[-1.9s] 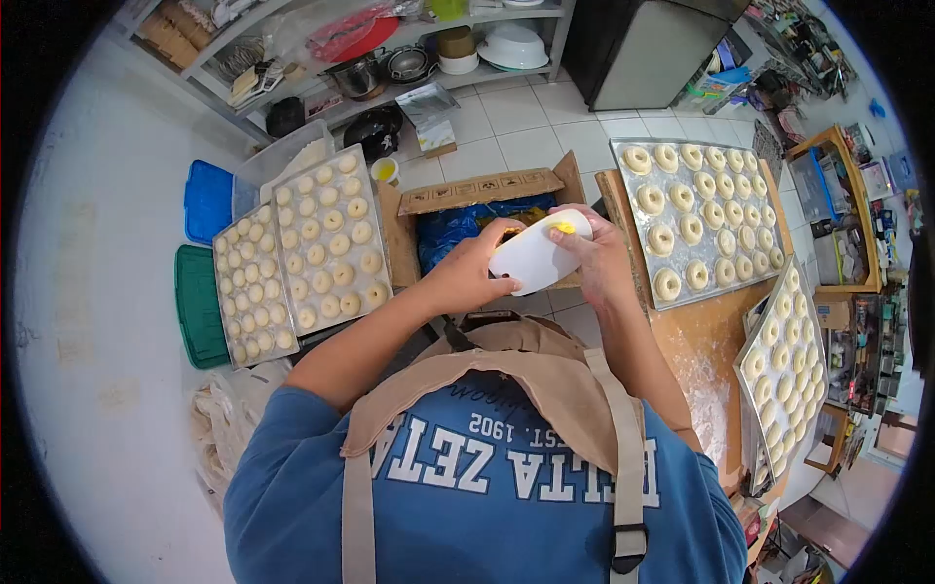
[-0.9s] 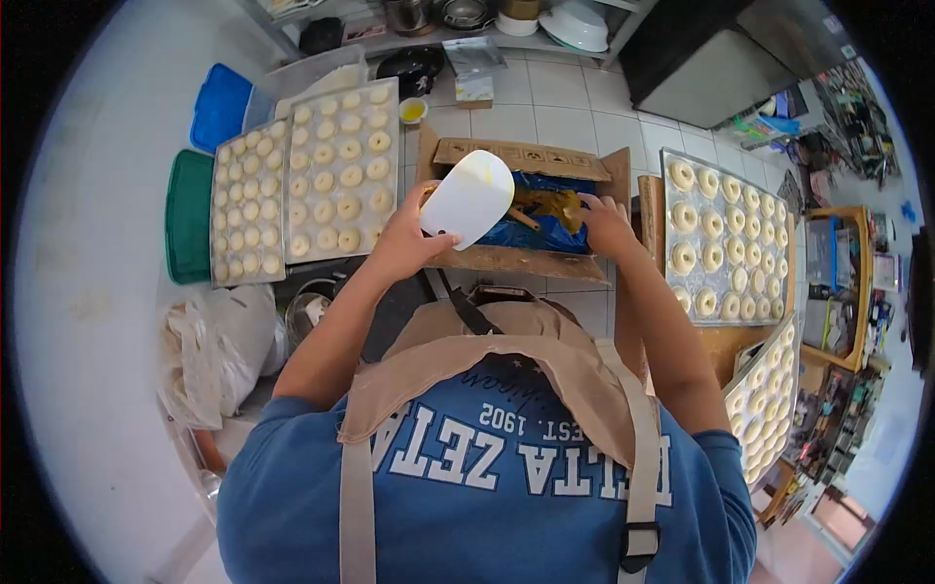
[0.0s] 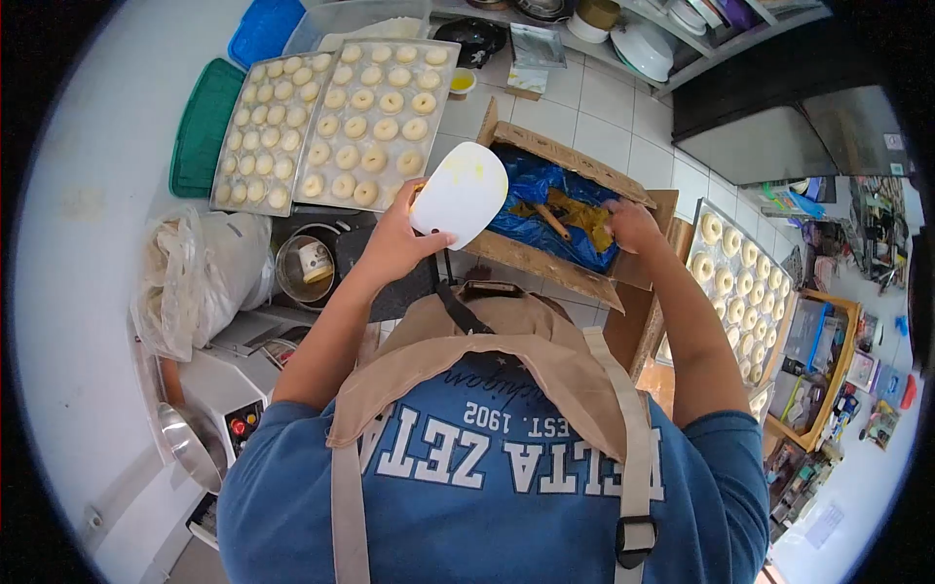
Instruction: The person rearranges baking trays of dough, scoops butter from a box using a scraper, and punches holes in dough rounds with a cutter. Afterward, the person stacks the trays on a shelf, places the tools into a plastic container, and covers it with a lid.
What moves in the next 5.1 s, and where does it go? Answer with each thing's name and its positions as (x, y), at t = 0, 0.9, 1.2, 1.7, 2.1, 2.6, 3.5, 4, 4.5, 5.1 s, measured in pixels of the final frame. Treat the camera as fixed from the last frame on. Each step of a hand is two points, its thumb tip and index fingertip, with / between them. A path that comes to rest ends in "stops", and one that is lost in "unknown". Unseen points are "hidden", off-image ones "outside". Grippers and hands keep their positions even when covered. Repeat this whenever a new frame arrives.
white plastic dough scraper: (460, 194) (683, 238) (714, 339) (667, 474) (639, 497) (645, 469) (610, 529) (622, 516) stops
small round donut cutter: hidden (620, 506) (620, 506) (620, 506) (620, 506) (621, 504) (624, 501) (656, 471) (676, 483) (687, 503)
left hand: (452, 239)/(433, 187) (658, 259)/(680, 219) (693, 351)/(713, 326) (674, 454)/(650, 459) (674, 419)/(666, 410) (659, 379)/(660, 373) (618, 500)/(626, 497) (649, 462)/(664, 459) (667, 476)/(684, 473) (683, 496)/(699, 491)
right hand: (614, 231)/(609, 223) (682, 348)/(682, 349) (658, 412)/(652, 415) (675, 491)/(680, 469) (635, 499)/(638, 501) (637, 474)/(647, 477) (603, 532)/(605, 537) (615, 519)/(617, 524) (621, 519)/(624, 523) (612, 522)/(615, 522)

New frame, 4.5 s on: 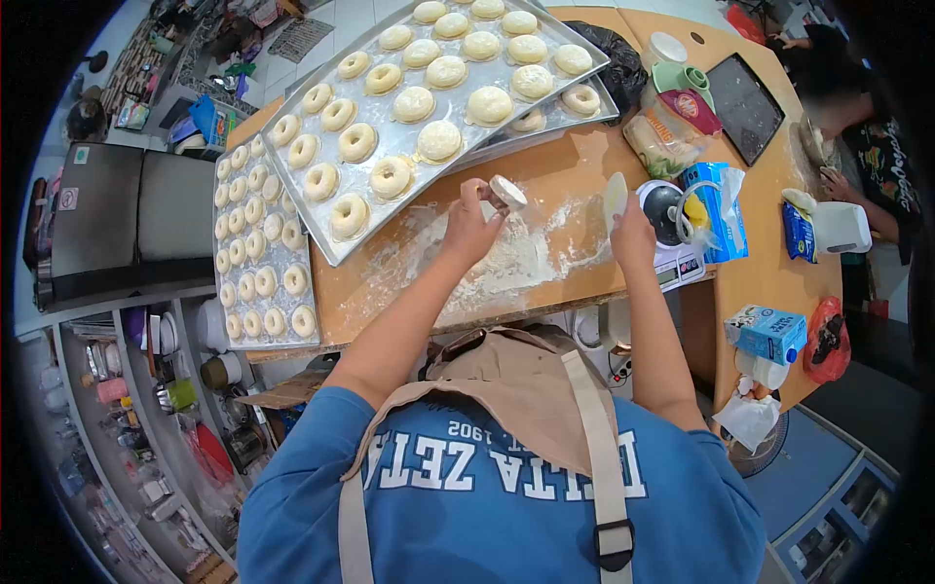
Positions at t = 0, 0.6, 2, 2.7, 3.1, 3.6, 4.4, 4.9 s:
white plastic dough scraper: (615, 204) (625, 218) (485, 245) (524, 252) (481, 235) (534, 212) (516, 178) (491, 184)
small round donut cutter: (503, 194) (518, 166) (320, 291) (296, 292) (316, 284) (357, 268) (321, 300) (305, 310)
left hand: (503, 212)/(485, 186) (511, 176)/(488, 150) (332, 296)/(305, 277) (313, 292)/(286, 273) (327, 291)/(299, 271) (364, 281)/(335, 259) (336, 309)/(307, 294) (325, 313)/(297, 299)
right hand: (620, 217)/(629, 201) (628, 236)/(628, 227) (506, 250)/(531, 221) (548, 254)/(574, 236) (508, 238)/(526, 213) (563, 239)/(559, 221) (555, 190)/(553, 182) (537, 198)/(530, 185)

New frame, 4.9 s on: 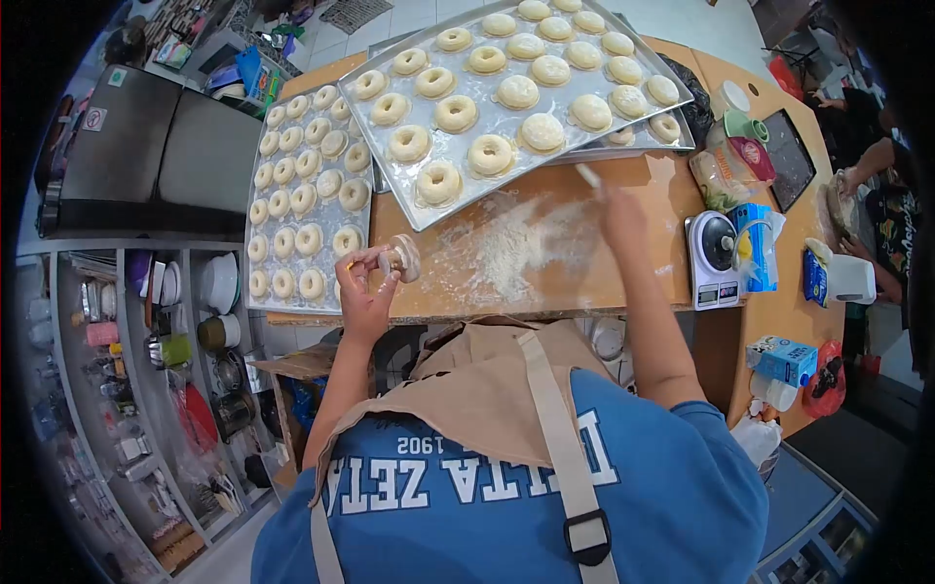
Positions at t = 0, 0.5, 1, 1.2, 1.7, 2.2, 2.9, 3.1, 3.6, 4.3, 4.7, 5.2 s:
white plastic dough scraper: (589, 178) (594, 201) (572, 215) (622, 233) (618, 232) (661, 258) (633, 268) (633, 268) (633, 268) (622, 265) (538, 247) (485, 282)
small round donut cutter: (399, 260) (392, 267) (376, 270) (381, 270) (458, 242) (588, 221) (589, 237) stops
metal tray of dough rings and rounds: (511, 96) (511, 96) (511, 96) (511, 96) (511, 96) (511, 96) (511, 90) (516, 88) (507, 86) (495, 84) stops
metal tray of dough rings: (647, 133) (647, 133) (647, 133) (647, 133) (647, 133) (647, 133) (642, 133) (645, 136) (636, 120) (606, 119) stops
left hand: (394, 274)/(367, 252) (387, 281)/(359, 258) (371, 285)/(342, 263) (376, 285)/(348, 260) (447, 254)/(428, 223) (584, 230)/(583, 201) (403, 214)/(419, 204) (398, 208)/(416, 196) unknown
right hand: (609, 202)/(603, 189) (609, 213)/(615, 191) (594, 223)/(601, 203) (631, 243)/(641, 227) (625, 245)/(635, 234) (654, 271)/(664, 260) (676, 134)/(679, 144) (672, 133)/(681, 143) (664, 117)/(674, 130) (613, 281)/(646, 255) (571, 236)/(563, 223) (532, 259)/(516, 247)

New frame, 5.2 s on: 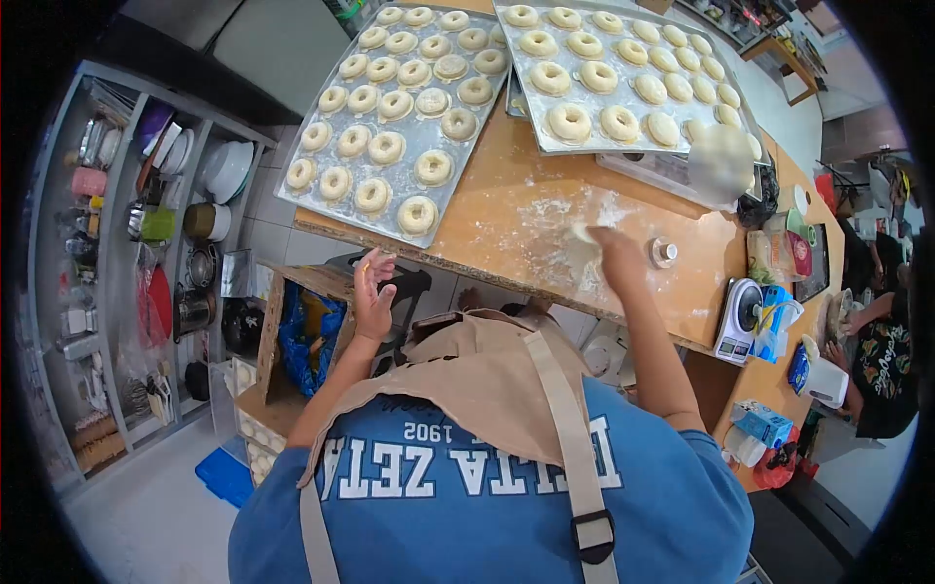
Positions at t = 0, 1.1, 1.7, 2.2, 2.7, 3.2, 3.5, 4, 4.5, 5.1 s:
white plastic dough scraper: (583, 245) (644, 221) (600, 222) (643, 214) (713, 184) (720, 199) (640, 224) (569, 210) (589, 228) (598, 257)
left hand: (394, 286)/(376, 249) (479, 264)/(467, 218) (591, 231)/(572, 198) (585, 203)/(574, 165) unknown
right hand: (608, 244)/(595, 227) (644, 221)/(657, 201) (590, 245)/(606, 235) (641, 228)/(646, 222) (722, 185)/(740, 193) (721, 205)/(729, 203) (646, 230)/(648, 223) (570, 214)/(569, 194) (593, 229)/(596, 218) (595, 272)/(607, 275)

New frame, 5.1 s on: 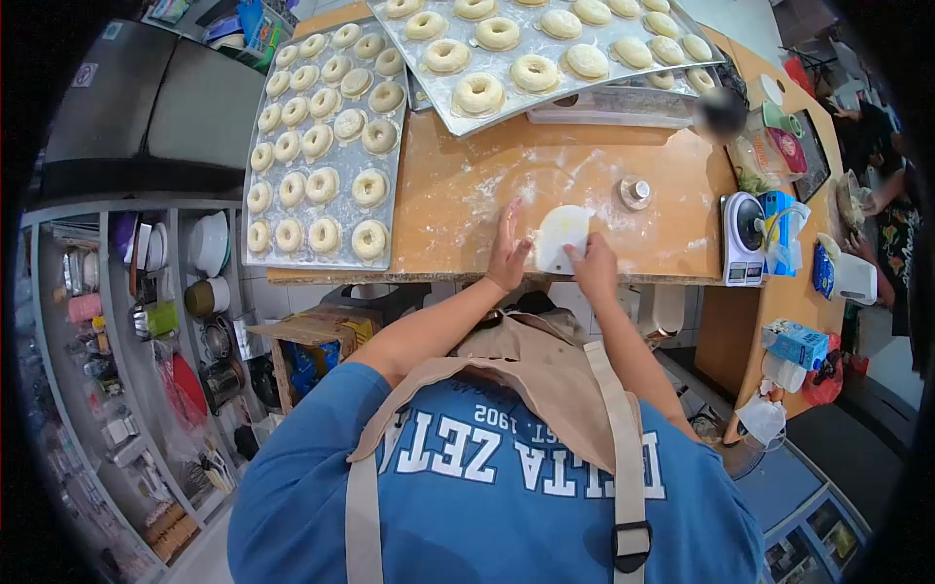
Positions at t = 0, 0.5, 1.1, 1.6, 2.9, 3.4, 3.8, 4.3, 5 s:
white plastic dough scraper: (562, 238) (553, 219) (671, 124) (647, 121) (596, 113) (613, 115) (631, 117) (686, 102) (699, 181)
metal tray of dough rings and rounds: (544, 36) (544, 36) (544, 36) (544, 36) (544, 36) (551, 35) (560, 27) (559, 25) (572, 39)
left hand: (530, 239)/(513, 201) (519, 211)/(508, 171) (478, 244)/(445, 207) (485, 237)/(445, 203) (465, 176)/(427, 176) (451, 126)/(442, 118) (458, 121)/(449, 112) (447, 129)/(443, 121) (470, 150)/(466, 142)
right hand: (572, 247)/(585, 246) (565, 223)/(566, 223) (676, 120)/(700, 121) (655, 115)/(671, 111) (604, 121)/(607, 123) (607, 127)/(607, 108) (634, 126)/(632, 118) (694, 125)/(696, 122) (699, 201)/(691, 176)

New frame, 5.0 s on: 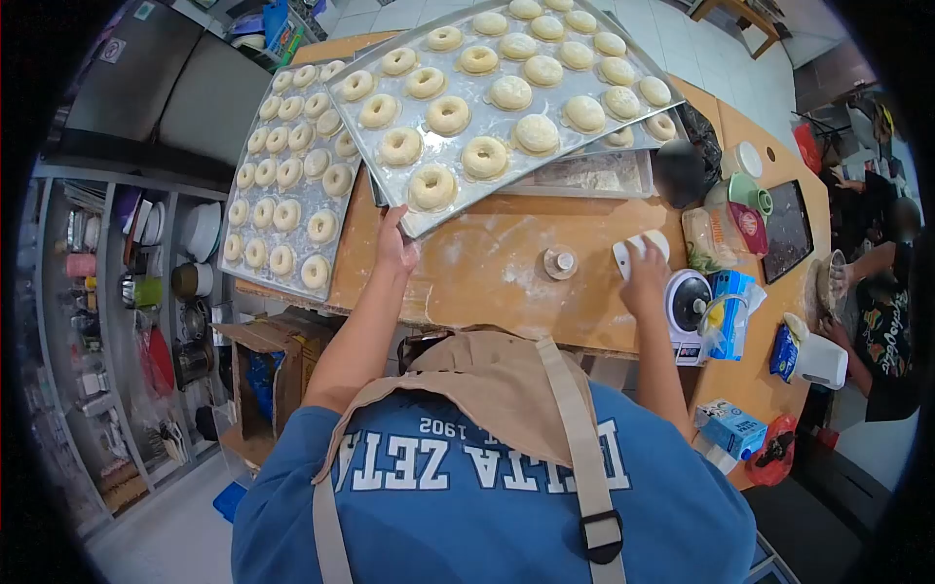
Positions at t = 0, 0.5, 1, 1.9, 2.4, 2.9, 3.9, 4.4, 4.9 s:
small round donut cutter: (560, 263) (621, 247) (623, 258) (632, 256) stops
metal tray of dough rings and rounds: (500, 102) (489, 99) (493, 97) (496, 120) stops
left hand: (403, 203)/(407, 192) (398, 204)/(401, 195) (388, 189)/(366, 187) (438, 238)/(408, 225) (380, 238)/(361, 230) (381, 254)/(377, 251) (398, 282)/(404, 279) (363, 382)/(367, 375) (328, 395)/(332, 392)
right hand: (636, 271)/(631, 245) (626, 247)/(627, 235) (605, 261)/(621, 237) (562, 256)/(562, 246) (569, 242)/(573, 246) (550, 252)/(556, 255) (481, 259)/(477, 250) (424, 327)/(420, 322) (363, 368)/(363, 362)

